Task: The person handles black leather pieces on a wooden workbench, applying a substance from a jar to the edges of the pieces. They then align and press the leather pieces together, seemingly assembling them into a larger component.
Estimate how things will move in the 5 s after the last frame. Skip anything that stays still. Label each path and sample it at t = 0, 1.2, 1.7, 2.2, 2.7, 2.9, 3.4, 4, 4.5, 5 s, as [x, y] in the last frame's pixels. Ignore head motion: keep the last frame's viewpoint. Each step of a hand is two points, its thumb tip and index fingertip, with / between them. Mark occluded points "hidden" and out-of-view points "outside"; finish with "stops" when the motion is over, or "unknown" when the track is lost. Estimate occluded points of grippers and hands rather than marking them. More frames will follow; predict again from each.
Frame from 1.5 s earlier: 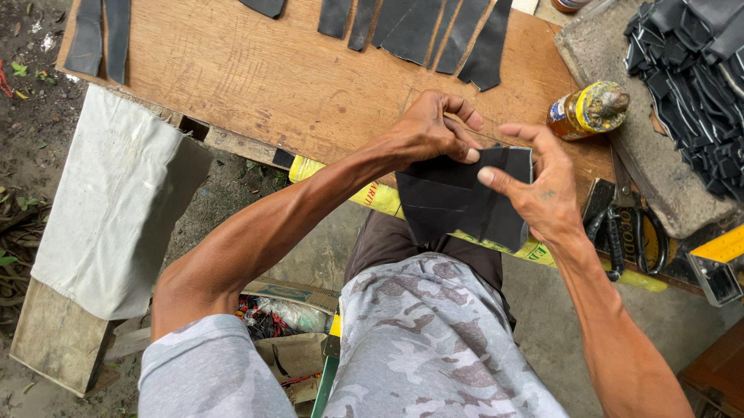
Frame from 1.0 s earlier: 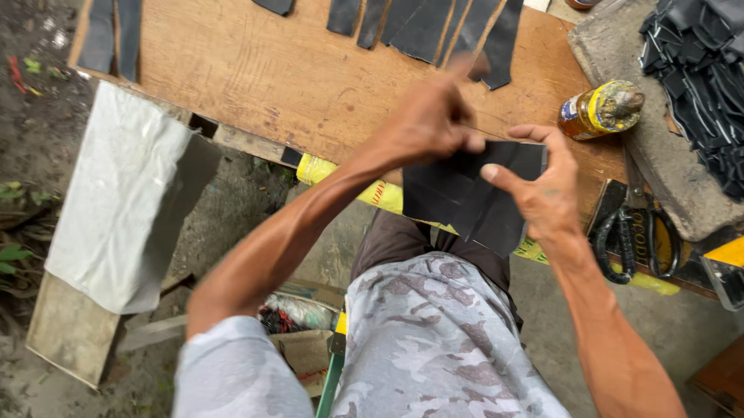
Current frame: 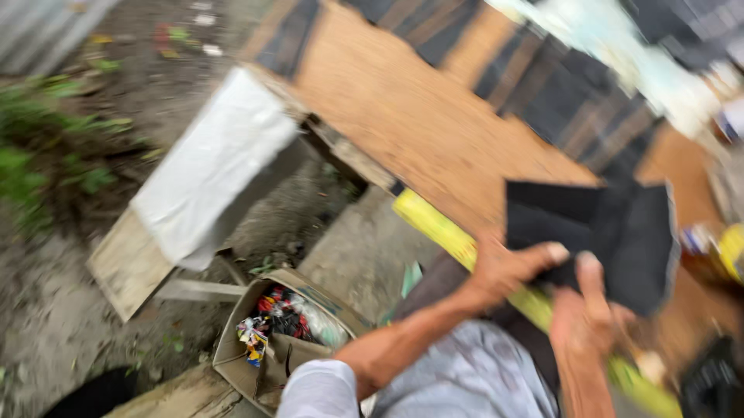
large black patchwork leather panel: [595, 238] [598, 249] [580, 230] [579, 232] [578, 229] [580, 230] [581, 232] [578, 232] [578, 235] [576, 239]
narrow black leather strip: [295, 37] [325, 34] [469, 186] [499, 198] [502, 202] [501, 203] [504, 204] [500, 206] [499, 208] [496, 212]
left hand: [563, 247]/[567, 234] [310, 44]/[310, 37] [469, 216]/[468, 176] [488, 249]/[501, 206] [491, 246]/[503, 211] stops
right hand: [582, 270]/[608, 253] [523, 269]/[565, 240] [522, 254]/[542, 236] [519, 251]/[546, 233] [518, 250]/[536, 237] [517, 250]/[532, 239] [516, 252]/[536, 239] [512, 253]/[531, 242] [509, 255]/[540, 239] [511, 252]/[541, 240]

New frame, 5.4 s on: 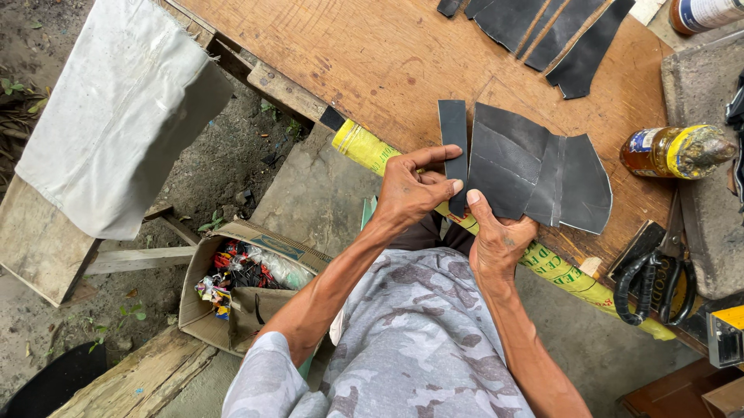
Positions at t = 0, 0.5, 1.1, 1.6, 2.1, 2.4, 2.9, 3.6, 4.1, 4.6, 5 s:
large black patchwork leather panel: [538, 171] [539, 173] [508, 169] [521, 150] [523, 150] [525, 150] [526, 149] [520, 150] stops
narrow black leather strip: [455, 154] [457, 153] [448, 134] [448, 128] [451, 125] [450, 124] [449, 126] stops
left hand: [456, 186]/[455, 151] [465, 184]/[459, 153] [449, 173]/[456, 116] [434, 140]/[449, 110] [443, 144]/[458, 111] [445, 152]/[455, 110] [446, 154]/[453, 112] [441, 141]/[453, 114] [440, 143]/[451, 114] [441, 143]/[457, 113] [437, 137]/[458, 109]
right hand: [473, 195]/[498, 178] [473, 194]/[496, 181] [505, 146]/[535, 86] [467, 178]/[466, 156] [471, 177]/[462, 156] [471, 178]/[466, 154] [470, 179]/[462, 153] [467, 182]/[460, 151] [466, 186]/[457, 152] stops

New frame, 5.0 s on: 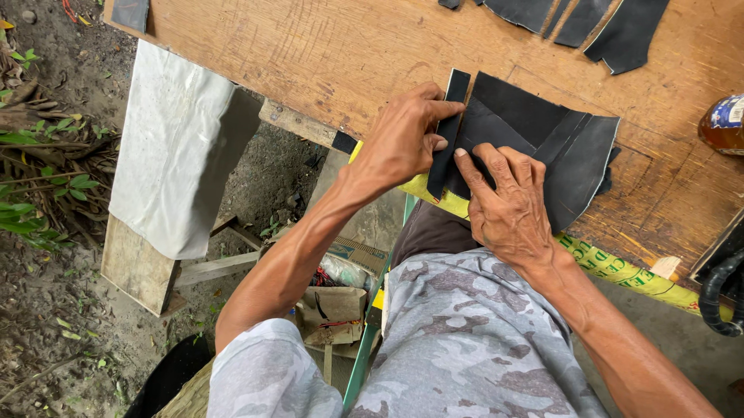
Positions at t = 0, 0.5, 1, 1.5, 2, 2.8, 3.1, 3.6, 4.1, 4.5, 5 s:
large black patchwork leather panel: [535, 146] [534, 142] [538, 163] [557, 176] [559, 189] [563, 187] [560, 188] [558, 174] [564, 188] [565, 189] [560, 182]
narrow black leather strip: [448, 131] [450, 132] [456, 129] [474, 133] [481, 133] [491, 139] [490, 138] [493, 145] [492, 144] [492, 145] [490, 155]
left hand: [440, 143]/[460, 107] [447, 143]/[462, 103] [451, 148]/[467, 104] [468, 160]/[490, 108] [480, 162]/[499, 112] [489, 155]/[503, 112] [495, 156]/[503, 112] [500, 159]/[507, 108] [499, 154]/[505, 109] [503, 157]/[506, 110] [499, 152]/[512, 105]
right hand: [477, 196]/[459, 154] [492, 162]/[487, 128] [504, 124]/[519, 69] [516, 150]/[532, 120] [516, 158]/[515, 120] [521, 161]/[526, 123] [520, 161]/[528, 117] [525, 158]/[532, 105] stops

